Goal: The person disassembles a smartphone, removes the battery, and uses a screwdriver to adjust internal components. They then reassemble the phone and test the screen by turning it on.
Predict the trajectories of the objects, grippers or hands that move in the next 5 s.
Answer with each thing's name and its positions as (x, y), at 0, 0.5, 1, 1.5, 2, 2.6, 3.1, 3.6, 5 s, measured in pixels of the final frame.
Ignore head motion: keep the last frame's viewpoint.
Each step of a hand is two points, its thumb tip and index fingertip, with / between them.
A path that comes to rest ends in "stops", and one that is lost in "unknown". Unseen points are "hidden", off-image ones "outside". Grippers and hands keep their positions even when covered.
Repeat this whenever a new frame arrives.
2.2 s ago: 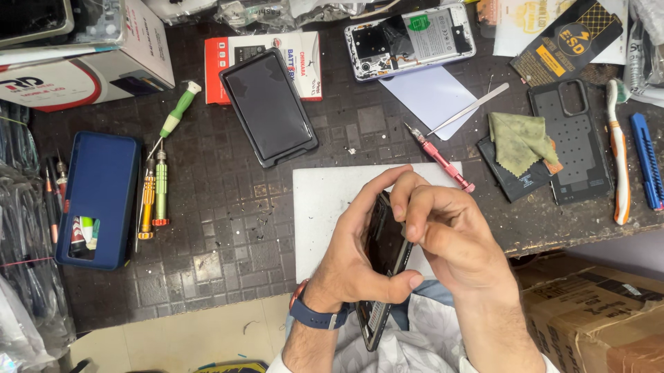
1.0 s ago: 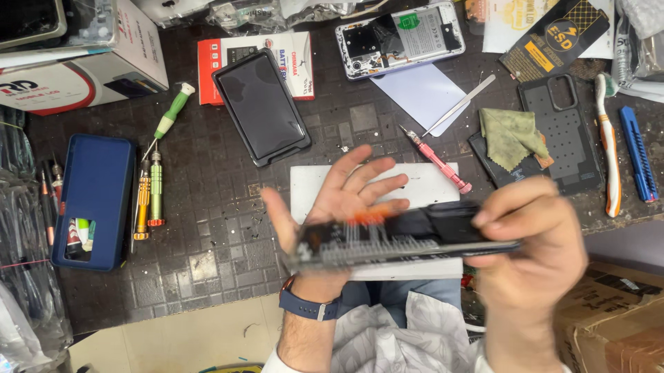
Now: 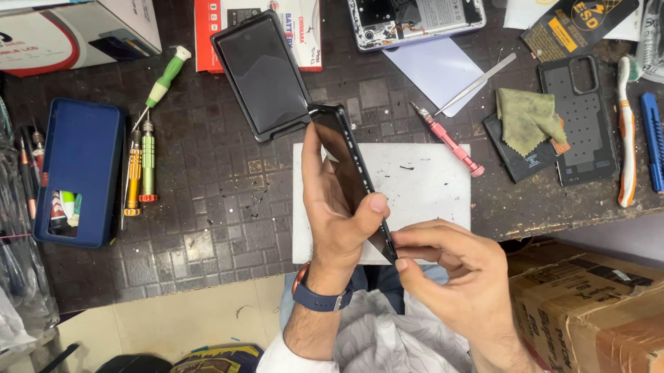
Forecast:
black smartphone with exposed battery: (353, 181) (357, 178) (354, 180) (346, 174) (342, 179) (333, 177) (330, 176) (337, 177) (315, 186)
left hand: (381, 197)/(318, 122) (393, 200)/(325, 118) (385, 197)/(319, 120) (374, 186)/(316, 116) (343, 181)/(313, 116) (325, 180)/(319, 119) (321, 179)/(318, 128) (331, 178)/(319, 135) (293, 196)/(316, 130)
right hand: (401, 261)/(398, 236) (403, 268)/(400, 241) (400, 266)/(398, 242) (390, 261)/(392, 232) (387, 255)/(386, 219) (385, 249)/(385, 216) (396, 233)/(393, 208) (402, 227)/(401, 203) (384, 242)/(384, 216)

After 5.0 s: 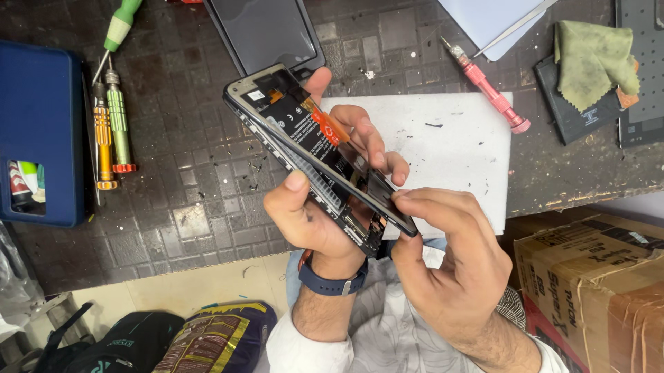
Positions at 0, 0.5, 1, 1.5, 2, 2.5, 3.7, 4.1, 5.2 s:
black smartphone with exposed battery: (322, 157) (320, 158) (319, 157) (320, 157) (342, 151) (327, 155) (322, 156) (323, 157) (313, 161)
left hand: (294, 176)/(322, 79) (293, 176)/(321, 81) (293, 174)/(321, 85) (300, 174)/(321, 92) (336, 158)/(324, 94) (304, 172)/(326, 80) (295, 173)/(328, 91) (295, 174)/(328, 93) (298, 181)/(322, 87)
right hand: (405, 227)/(409, 198) (407, 228)/(409, 200) (404, 229)/(409, 202) (416, 216)/(416, 192) (434, 200)/(435, 176) (422, 213)/(425, 190) (419, 207)/(420, 193) (421, 205)/(420, 195) (378, 208)/(384, 205)

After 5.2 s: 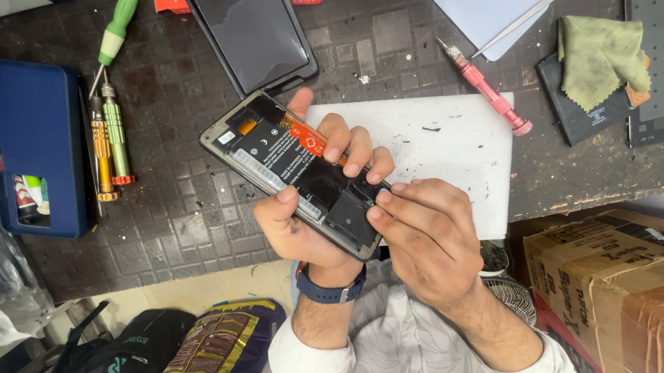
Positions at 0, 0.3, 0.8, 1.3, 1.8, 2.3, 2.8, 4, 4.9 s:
black smartphone with exposed battery: (301, 174) (300, 174) (395, 212) (406, 207) (419, 248) (480, 278) (454, 257) (399, 262) (363, 261)
left hand: (284, 196)/(307, 100) (279, 193)/(310, 98) (333, 169)/(432, 101) (419, 229)/(382, 113) (454, 271)/(430, 197) outside/(301, 277) (501, 359)/(482, 314) (338, 331)/(349, 276) (632, 268)/(541, 265)
right hand: (371, 217)/(375, 215) (388, 210)/(382, 206) (442, 271)/(470, 282) (518, 285)/(551, 258) (509, 258)/(525, 221) (528, 294)/(598, 291) (500, 344)/(500, 287) (479, 299)/(457, 257) outside

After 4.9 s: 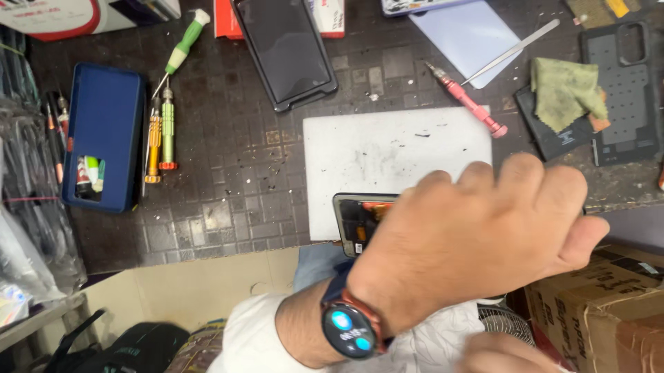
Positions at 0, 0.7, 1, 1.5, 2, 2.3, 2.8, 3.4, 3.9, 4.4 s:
black smartphone with exposed battery: (373, 220) (412, 207) (538, 250) (438, 292) (415, 174) (418, 175) (394, 178) (381, 178) (416, 202) (437, 215)
left hand: (581, 216)/(513, 215) (588, 224)/(530, 218) (570, 163)/(536, 182) (490, 222)/(491, 231) (406, 192)/(405, 163) (390, 187)/(407, 169) (365, 187)/(361, 159) (351, 198)/(357, 182) (358, 230)/(340, 184) (432, 250)/(406, 186)
right hand: (415, 366)/(445, 354) (399, 338)/(418, 335) (493, 335)/(516, 342) (462, 283)/(474, 258) (444, 171)/(452, 167) (429, 185)/(444, 176) (437, 181)/(438, 173) (383, 198)/(388, 189) (420, 217)/(459, 192) (476, 227)/(479, 216)

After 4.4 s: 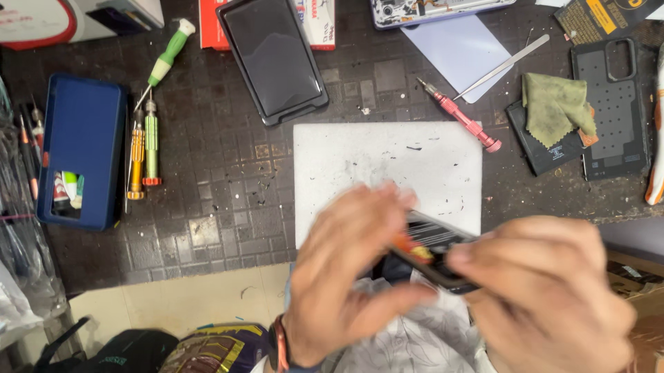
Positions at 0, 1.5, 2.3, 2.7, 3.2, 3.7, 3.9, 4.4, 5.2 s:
black smartphone with exposed battery: (431, 247) (395, 208) (395, 203) (391, 205) (394, 206) (397, 204) (397, 205) (400, 197) (431, 233)
left hand: (426, 285)/(399, 222) (375, 225)/(365, 206) (349, 218)/(348, 214) (353, 217)/(348, 208) (378, 223)/(370, 213) (375, 226)/(361, 214) (358, 220)/(348, 211) (358, 214)/(349, 209) (394, 286)/(310, 188)
right hand: (469, 255)/(472, 246) (400, 221)/(406, 213) (367, 226)/(367, 213) (379, 222)/(391, 210) (384, 228)/(393, 214) (387, 228)/(391, 215) (370, 235)/(377, 218) (364, 222)/(372, 210) (450, 248)/(467, 270)

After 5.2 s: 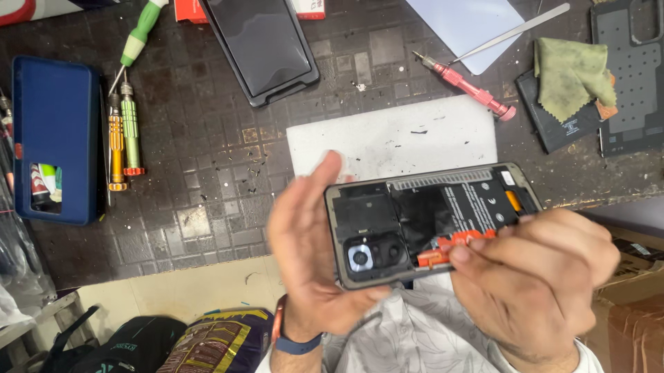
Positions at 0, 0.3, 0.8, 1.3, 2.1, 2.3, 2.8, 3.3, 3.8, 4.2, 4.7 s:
black smartphone with exposed battery: (432, 224) (422, 238) (399, 216) (423, 227) (425, 225) (422, 225) (420, 228) (431, 254) (448, 238) (406, 222) (428, 187)
left hand: (391, 284)/(297, 177) (408, 292)/(332, 145) (435, 235)/(353, 135) (457, 266)/(399, 128) (445, 264)/(404, 145) (443, 262)/(406, 148) (461, 266)/(411, 130) (448, 273)/(465, 184) (455, 276)/(424, 160) (409, 238)/(326, 149) (390, 212)/(385, 189)
right hand: (453, 238)/(471, 263) (454, 242)/(476, 254) (476, 255)/(478, 210) (471, 235)/(467, 174) (496, 229)/(490, 218) (498, 233)/(497, 227) (500, 191)/(486, 157) (468, 224)/(443, 205) (454, 237)/(453, 167) (437, 256)/(453, 228) (471, 185)/(463, 165)

